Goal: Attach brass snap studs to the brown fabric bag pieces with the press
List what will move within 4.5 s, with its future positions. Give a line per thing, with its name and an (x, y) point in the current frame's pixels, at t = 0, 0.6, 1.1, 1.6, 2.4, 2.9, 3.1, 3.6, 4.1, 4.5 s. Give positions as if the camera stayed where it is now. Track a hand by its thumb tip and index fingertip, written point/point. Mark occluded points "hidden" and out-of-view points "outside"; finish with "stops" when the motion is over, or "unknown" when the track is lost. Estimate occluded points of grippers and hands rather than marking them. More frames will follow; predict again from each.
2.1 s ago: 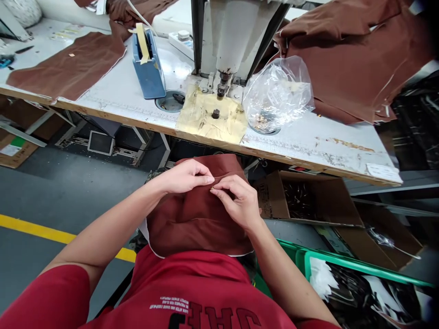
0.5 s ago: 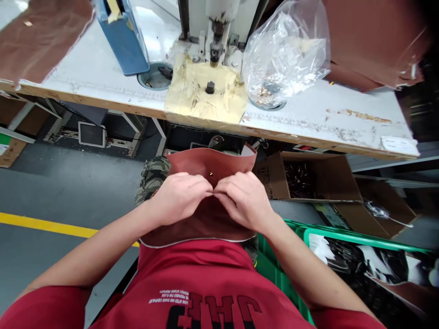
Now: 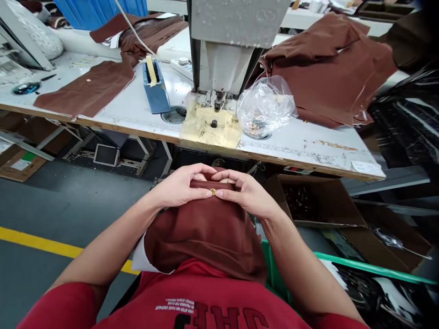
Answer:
brown fabric bag piece: (204, 233) (206, 245) (205, 244) (205, 244) (204, 241) (204, 236) (204, 235) (205, 235) (192, 185) (199, 195)
brass snap stud: (213, 191) (212, 200) (211, 201) (209, 202) (208, 200) (207, 196) (207, 196) (205, 195) (178, 161) hidden
left hand: (214, 196)/(219, 178) (214, 203)/(219, 184) (213, 203)/(215, 185) (211, 207)/(216, 186) (208, 204)/(213, 186) (206, 201)/(210, 181) (206, 200)/(210, 181) (199, 201)/(203, 190) (180, 165)/(179, 167) (200, 202)/(202, 200)
right hand: (217, 195)/(213, 181) (214, 204)/(209, 189) (211, 206)/(207, 190) (213, 205)/(206, 187) (210, 203)/(204, 186) (210, 200)/(204, 182) (209, 200)/(204, 182) (211, 197)/(205, 180) (175, 186)/(190, 156) (206, 188)/(206, 170)

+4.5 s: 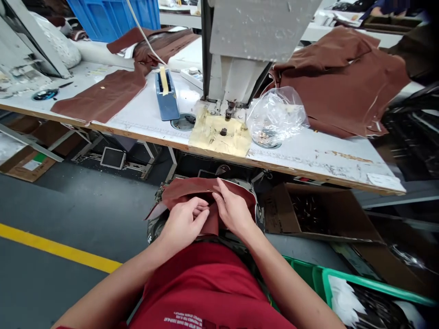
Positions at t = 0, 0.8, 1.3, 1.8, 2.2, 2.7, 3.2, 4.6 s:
brown fabric bag piece: (208, 203) (233, 170) (231, 165) (230, 165) (214, 169) (210, 191) (211, 189) (212, 185)
left hand: (210, 211)/(212, 208) (222, 129)/(218, 137) (221, 126)/(217, 130) (219, 129)/(217, 130) (215, 156)/(217, 156) (199, 177)/(195, 184) (198, 183)/(194, 186) (205, 180)/(200, 188)
right hand: (216, 196)/(215, 178) (235, 127)/(232, 134) (232, 125)/(230, 132) (232, 126)/(230, 133) (222, 149)/(219, 146) (229, 132)/(226, 131) (274, 119)/(272, 122) (227, 128)/(231, 120)

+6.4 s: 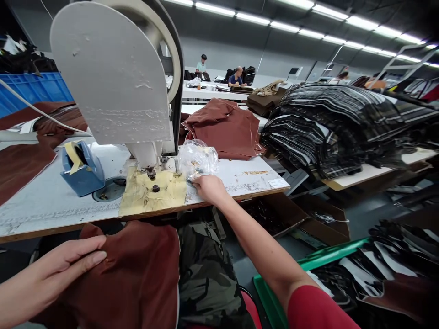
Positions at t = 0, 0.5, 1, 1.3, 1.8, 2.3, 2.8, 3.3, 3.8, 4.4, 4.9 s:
brown fabric bag piece: hidden (165, 289) (144, 321) outside outside (133, 321) (144, 291) (145, 311) outside outside outside
brass snap stud: hidden hidden hidden (139, 258) hidden hidden hidden hidden (124, 285) (130, 318) (132, 316)
right hand: (196, 184)/(196, 187) (230, 161)/(229, 161) (226, 160)/(225, 159) (149, 257)/(145, 255) (128, 277)/(130, 274) (141, 300)/(135, 301) (151, 311)/(141, 317) (148, 297)/(147, 295) (129, 292)/(123, 267) outside/(128, 297) outside/(135, 292)

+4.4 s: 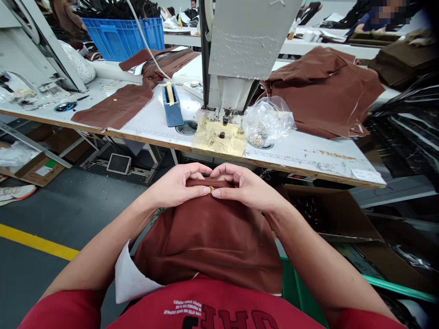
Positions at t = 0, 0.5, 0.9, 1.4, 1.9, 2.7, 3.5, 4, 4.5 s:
brown fabric bag piece: (209, 239) (206, 239) (205, 238) (205, 232) (193, 203) (191, 201) (225, 165) (224, 167) (201, 173)
brass snap stud: (212, 189) (210, 192) (207, 192) (202, 189) (179, 164) hidden hidden hidden hidden
left hand: (212, 191)/(215, 178) (209, 194)/(213, 179) (205, 195)/(209, 181) (198, 194)/(199, 186) (184, 170)/(177, 171) (197, 175)/(204, 176) (221, 129)/(219, 135) (221, 131)/(218, 136) (192, 156)/(193, 166)
right hand: (214, 194)/(212, 180) (213, 196)/(211, 182) (214, 195)/(208, 182) (211, 191)/(207, 179) (183, 180)/(191, 170) (210, 179)/(208, 173) (228, 130)/(226, 135) (229, 131)/(227, 136) (193, 159)/(191, 162)

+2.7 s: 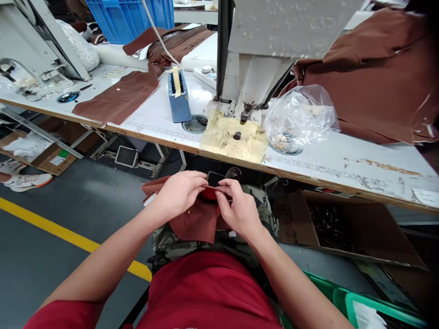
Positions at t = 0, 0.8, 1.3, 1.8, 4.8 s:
brown fabric bag piece: (195, 215) (238, 172) (237, 175) (209, 181) hidden
left hand: (203, 187)/(212, 187) (236, 129)/(232, 135) (235, 130)/(232, 136) (199, 161)/(200, 173) (251, 242)/(249, 233)
right hand: (219, 193)/(217, 184) (245, 130)/(242, 135) (246, 130)/(242, 136) (199, 166)/(198, 169) outside

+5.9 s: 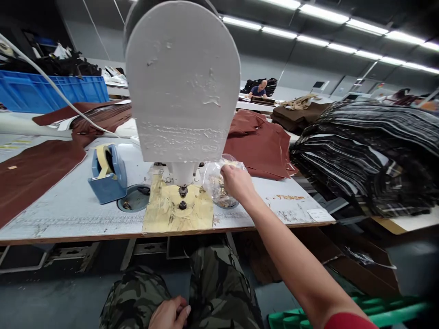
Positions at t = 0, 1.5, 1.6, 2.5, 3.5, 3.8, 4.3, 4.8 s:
brown fabric bag piece: (257, 144) (257, 142) (257, 142) hidden outside outside outside outside
brass snap stud: hidden hidden hidden hidden (251, 178) (264, 204) (208, 311) hidden
right hand: (223, 175)/(221, 174) (252, 168)/(254, 166) (252, 166)/(256, 166) unknown

